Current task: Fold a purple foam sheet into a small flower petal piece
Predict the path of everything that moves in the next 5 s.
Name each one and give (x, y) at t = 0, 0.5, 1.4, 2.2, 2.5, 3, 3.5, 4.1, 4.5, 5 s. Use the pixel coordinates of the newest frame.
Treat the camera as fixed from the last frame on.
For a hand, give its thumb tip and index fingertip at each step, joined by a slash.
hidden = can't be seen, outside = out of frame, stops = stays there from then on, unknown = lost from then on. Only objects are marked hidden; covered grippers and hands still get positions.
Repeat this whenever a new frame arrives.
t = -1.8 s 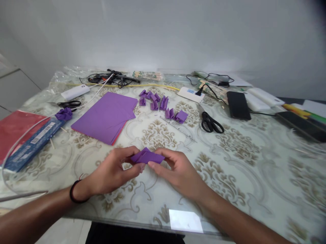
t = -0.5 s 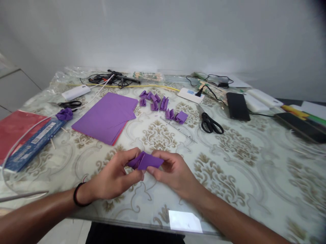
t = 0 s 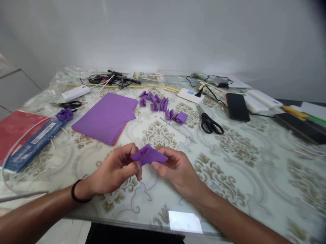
folded purple sheet piece: (149, 156) (153, 146) (149, 149) (145, 156) (150, 174) (149, 174) (146, 167) (144, 161) (146, 169) (146, 170)
left hand: (142, 165)/(136, 167) (135, 149)/(128, 151) (140, 153)/(146, 139) (147, 165)/(146, 146) (143, 171)/(152, 170) (137, 168)/(150, 169) (136, 162)/(145, 162) (145, 166)/(144, 176) (150, 166)/(147, 185) (146, 162)/(145, 186)
right hand: (149, 163)/(154, 166) (157, 153)/(158, 154) (152, 153)/(159, 158) (149, 160)/(155, 165) (152, 170)/(154, 175) (155, 168)/(156, 176) (159, 163)/(160, 173) (150, 165)/(155, 172) (145, 170)/(150, 181) (147, 168)/(156, 180)

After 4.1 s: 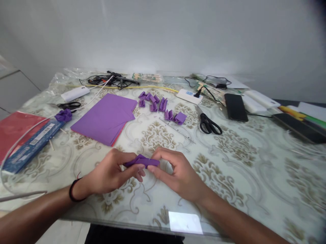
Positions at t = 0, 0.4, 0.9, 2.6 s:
folded purple sheet piece: (143, 161) (144, 170) (144, 171) (156, 146)
left hand: (144, 167)/(143, 177) (149, 167)/(145, 185) (145, 163)/(143, 187) outside/(113, 242)
right hand: (148, 165)/(153, 173) (144, 171)/(149, 182) (146, 169)/(155, 181) (157, 147)/(161, 157)

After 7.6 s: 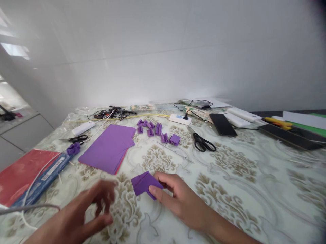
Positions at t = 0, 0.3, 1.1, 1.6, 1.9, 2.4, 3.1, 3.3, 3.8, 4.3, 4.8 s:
folded purple sheet piece: (146, 184) (145, 176) (146, 175) (147, 172) (144, 178) (147, 177) (144, 181) (144, 181) (146, 180) (143, 183) (146, 185)
left hand: (108, 222)/(119, 200) (147, 184)/(146, 157) (146, 177)/(142, 167) (143, 176)/(140, 166) (143, 184)/(145, 173) (143, 183)/(143, 165) (144, 189)/(149, 175) (145, 188)/(152, 182) (141, 182)/(150, 177) (143, 184)/(148, 177) (144, 183)/(145, 181)
right hand: (148, 185)/(161, 197) (147, 179)/(155, 187) (149, 178)/(158, 186) (151, 174)/(159, 182) (149, 179)/(156, 185) (151, 182)/(154, 187) (156, 179)/(150, 183) (156, 178)/(151, 183) (151, 184)/(145, 181) (153, 177)/(150, 183) (153, 184)/(148, 185)

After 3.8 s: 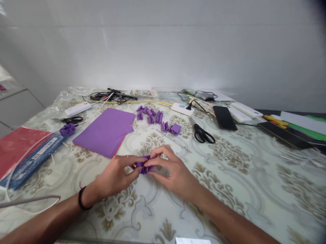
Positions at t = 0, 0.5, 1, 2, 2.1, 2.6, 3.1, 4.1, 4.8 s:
folded purple sheet piece: (145, 165) (142, 168) (146, 170) (145, 169) (146, 169) (147, 167) (144, 165) (143, 174) (144, 172)
left hand: (140, 167)/(149, 162) (142, 169)/(148, 163) (144, 168)/(145, 166) (140, 167)/(137, 168) (140, 167)/(137, 167) (139, 165)/(139, 164) (138, 164)/(131, 161) (144, 174)/(145, 163) (142, 172)/(141, 159)
right hand: (150, 169)/(144, 166) (153, 163)/(150, 168) (153, 169)/(149, 170) (152, 167)/(158, 171) (153, 166)/(159, 171) (154, 165)/(162, 171) (155, 165)/(155, 169) (152, 169)/(154, 176) (154, 167)/(155, 175)

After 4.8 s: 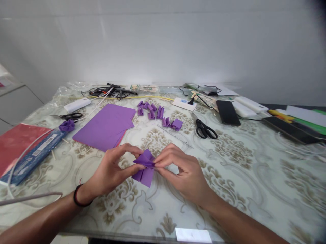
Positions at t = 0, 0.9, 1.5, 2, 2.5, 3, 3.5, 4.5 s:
left hand: (142, 168)/(141, 155) (142, 163)/(142, 161) (144, 166)/(143, 153) (142, 164)/(143, 158) (144, 165)/(146, 166) (142, 163)/(143, 166) (142, 163)/(143, 167) (144, 167)/(145, 166)
right hand: (155, 163)/(156, 171) (155, 163)/(152, 162) (159, 163)/(156, 167) (155, 164)/(154, 164) (156, 163)/(154, 166) (153, 163)/(150, 162) (153, 164)/(151, 165) (154, 167)/(150, 168)

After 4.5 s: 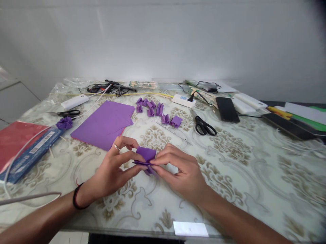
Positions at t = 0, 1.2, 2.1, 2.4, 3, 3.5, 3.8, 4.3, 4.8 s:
folded purple sheet piece: (145, 159) (150, 160) (148, 163) (148, 166) (147, 170) (145, 172) (145, 167) (146, 166) (148, 163)
left hand: (142, 164)/(144, 163) (140, 160)/(139, 159) (143, 162)/(140, 164) (144, 164)/(141, 169) (149, 170)/(150, 166) (146, 166)/(144, 170) (143, 159)/(142, 165) (141, 156)/(139, 175) (148, 174)/(146, 159)
right hand: (153, 164)/(149, 165) (155, 156)/(155, 162) (154, 158)/(158, 165) (151, 162)/(151, 166) (150, 165)/(153, 171) (147, 169)/(151, 174) (154, 170)/(147, 155) (148, 168)/(149, 169) (149, 163)/(154, 164)

